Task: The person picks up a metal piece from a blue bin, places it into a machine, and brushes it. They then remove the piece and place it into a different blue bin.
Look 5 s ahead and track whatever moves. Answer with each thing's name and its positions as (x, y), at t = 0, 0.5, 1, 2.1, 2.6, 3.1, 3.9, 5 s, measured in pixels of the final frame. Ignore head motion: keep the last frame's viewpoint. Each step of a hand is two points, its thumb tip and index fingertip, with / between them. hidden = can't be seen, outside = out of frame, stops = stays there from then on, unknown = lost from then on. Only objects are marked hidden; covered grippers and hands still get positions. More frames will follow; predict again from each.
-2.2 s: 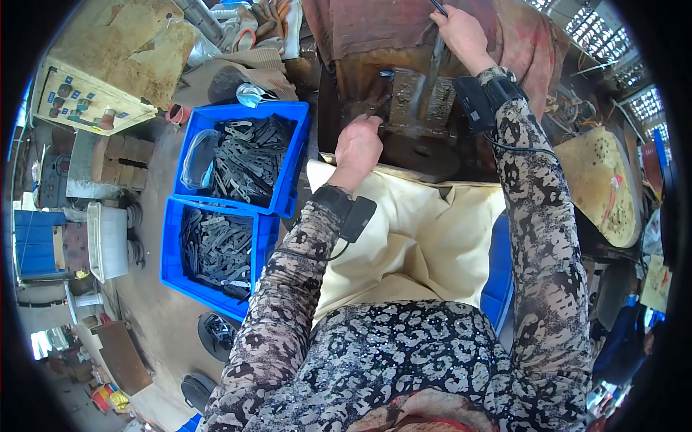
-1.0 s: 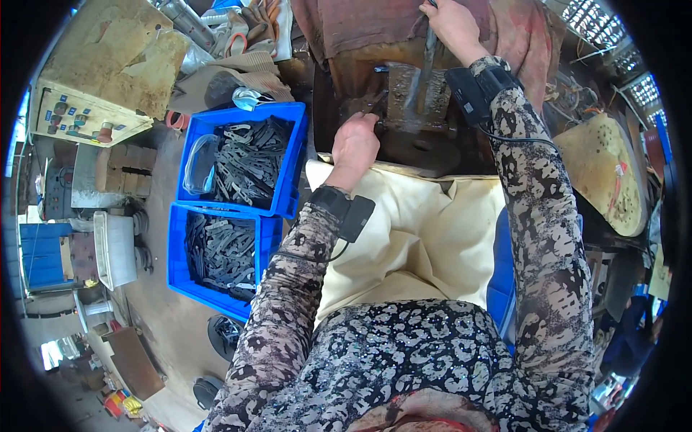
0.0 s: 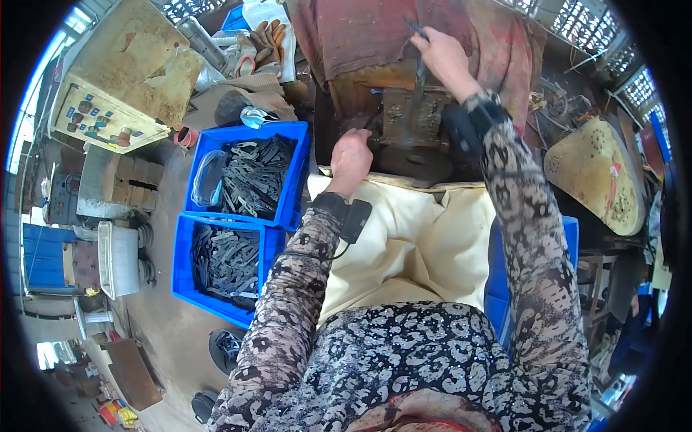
hinged metal clamp plate with lever handle: (415, 108) (421, 155) (421, 165) (421, 165) (423, 164) (420, 165) (413, 155) (420, 99)
bunch of dark metal strips: (418, 30) (413, 208) (439, 185) (448, 145) (430, 222) (424, 230) (429, 202) (435, 14)
dark flat metal strip: (369, 122) (380, 126) (393, 130) (391, 118) (400, 135) (398, 136) (391, 129) hidden
left hand: (360, 145)/(368, 135) (368, 132)/(372, 123) (365, 145)/(365, 147) (371, 137)/(381, 113) (378, 139)/(396, 134) (375, 139)/(392, 134) (361, 132)/(376, 125) (272, 174)/(275, 174)
right hand: (414, 37)/(422, 36) (425, 217)/(421, 204) (433, 198)/(426, 196) (443, 157)/(437, 152) (419, 239)/(417, 214) (413, 242)/(413, 219) (414, 206)/(418, 185) (421, 23)/(424, 24)

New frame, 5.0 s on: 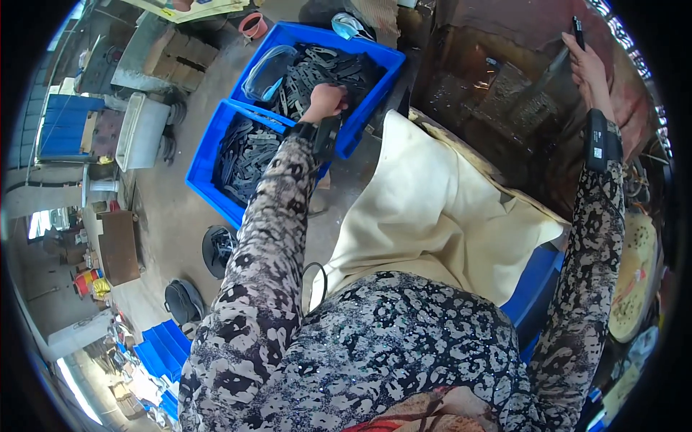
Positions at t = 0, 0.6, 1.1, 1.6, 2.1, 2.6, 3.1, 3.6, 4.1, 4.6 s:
bunch of dark metal strips: (578, 35) (551, 157) (547, 149) (523, 151) (529, 146) (531, 148) (534, 149) (528, 145) (536, 147) (569, 62)
dark flat metal strip: hidden hidden (317, 86) (427, 70) (460, 87) (455, 89) (454, 89) (455, 93) (458, 93) (463, 95)
left hand: (344, 90)/(347, 91) (356, 104)/(352, 100) (314, 88)/(317, 90) (409, 85)/(415, 72) (450, 100)/(454, 103) (445, 100)/(442, 102) (444, 101)/(443, 102) (444, 103)/(442, 104) (447, 106)/(448, 107) (453, 111)/(456, 112)
right hand: (564, 33)/(564, 35) (547, 164)/(542, 152) (539, 159)/(539, 157) (524, 162)/(520, 162) (522, 162)/(525, 160) (526, 163)/(526, 162) (527, 163)/(529, 164) (526, 158)/(528, 159) (530, 155)/(533, 158) (566, 65)/(572, 67)

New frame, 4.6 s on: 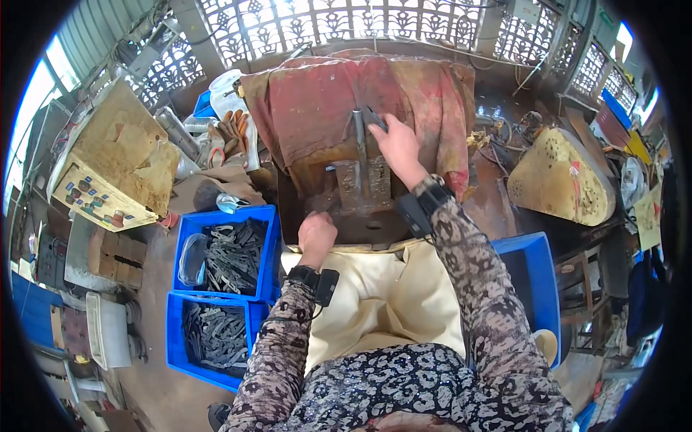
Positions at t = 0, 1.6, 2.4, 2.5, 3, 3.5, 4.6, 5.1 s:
hinged metal clamp plate with lever handle: (363, 175) (353, 183) (351, 184) (351, 184) (350, 186) (352, 188) (351, 185) (364, 189)
bunch of dark metal strips: (375, 120) (344, 102) (344, 101) (343, 101) (343, 102) (342, 100) (339, 102) (363, 123)
dark flat metal strip: (328, 208) (325, 205) (325, 208) (326, 208) (326, 208) (327, 210) (322, 209) (310, 185)
left hand: (327, 225)/(330, 224) (321, 226)/(326, 222) (322, 225)/(325, 224) (322, 226)/(325, 225) (320, 226)/(324, 224) (321, 227)/(324, 224) (324, 227)/(326, 225) (318, 211)/(322, 196)
right hand: (373, 125)/(381, 120) (346, 113)/(354, 112) (345, 113)/(353, 112) (346, 113)/(353, 113) (346, 114)/(352, 113) (348, 115)/(350, 115) (345, 115)/(353, 113) (355, 135)/(367, 132)

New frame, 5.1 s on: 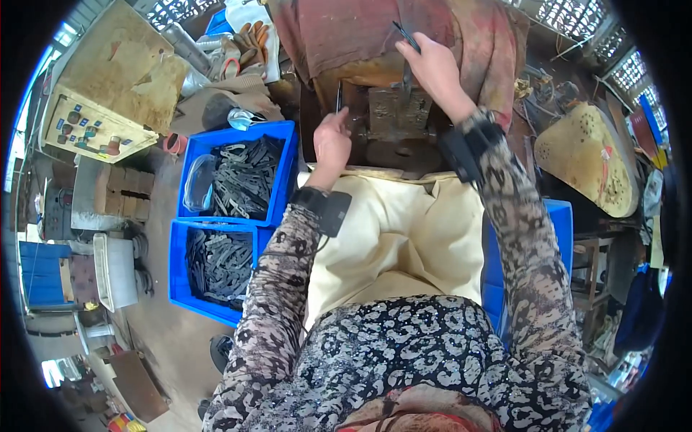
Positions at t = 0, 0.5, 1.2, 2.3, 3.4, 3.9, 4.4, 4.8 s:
hinged metal clamp plate with lever handle: (402, 108) (408, 155) (409, 162) (408, 156) (409, 149) (402, 102) (400, 99) (397, 97)
bunch of dark metal strips: (409, 38) (409, 217) (436, 138) (427, 206) (422, 203) (416, 28) (419, 80) (418, 126)
dark flat metal strip: (338, 99) (369, 127) (392, 106) (386, 122) (380, 120) hidden hidden hidden
left hand: (344, 128)/(350, 113) (361, 130)/(360, 128) (377, 133)/(373, 142) (368, 127)/(380, 119) (341, 127)/(353, 114) (341, 142)/(352, 133) (353, 143)/(357, 140) (358, 135)/(363, 131)
right hand: (400, 48)/(413, 48) (419, 221)/(414, 206) (431, 133)/(427, 125) (416, 224)/(413, 208) (414, 206)/(414, 189) (400, 30)/(410, 31) (394, 24)/(404, 28) (415, 132)/(408, 129)

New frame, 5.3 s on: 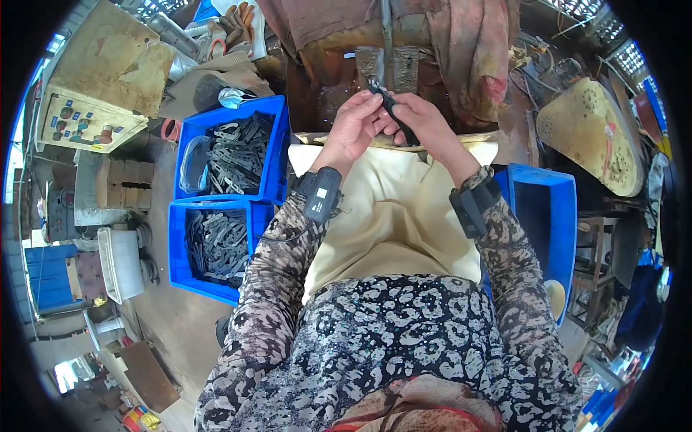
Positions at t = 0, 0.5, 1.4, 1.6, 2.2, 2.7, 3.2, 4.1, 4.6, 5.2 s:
bunch of dark metal strips: (393, 110) (377, 112) (389, 117) (386, 114) (388, 102) (447, 84) (447, 88) (440, 55) outside outside
dark flat metal strip: hidden hidden hidden hidden hidden hidden hidden (327, 73) (342, 91) (344, 91)
left hand: (377, 100)/(381, 95) (360, 102)/(369, 95) (372, 110)/(381, 100) (370, 111)/(380, 100) (356, 108)/(363, 100) (233, 151)/(236, 143) (256, 168)/(256, 171) (322, 99)/(334, 93) (340, 112)/(345, 107) (341, 112)/(346, 108)
right hand: (393, 108)/(384, 103) (381, 130)/(383, 100) (383, 128)/(379, 128) (379, 125)/(377, 126) (387, 109)/(388, 112) (444, 91)/(449, 93) (445, 93)/(451, 96) (436, 62)/(442, 68) outside outside

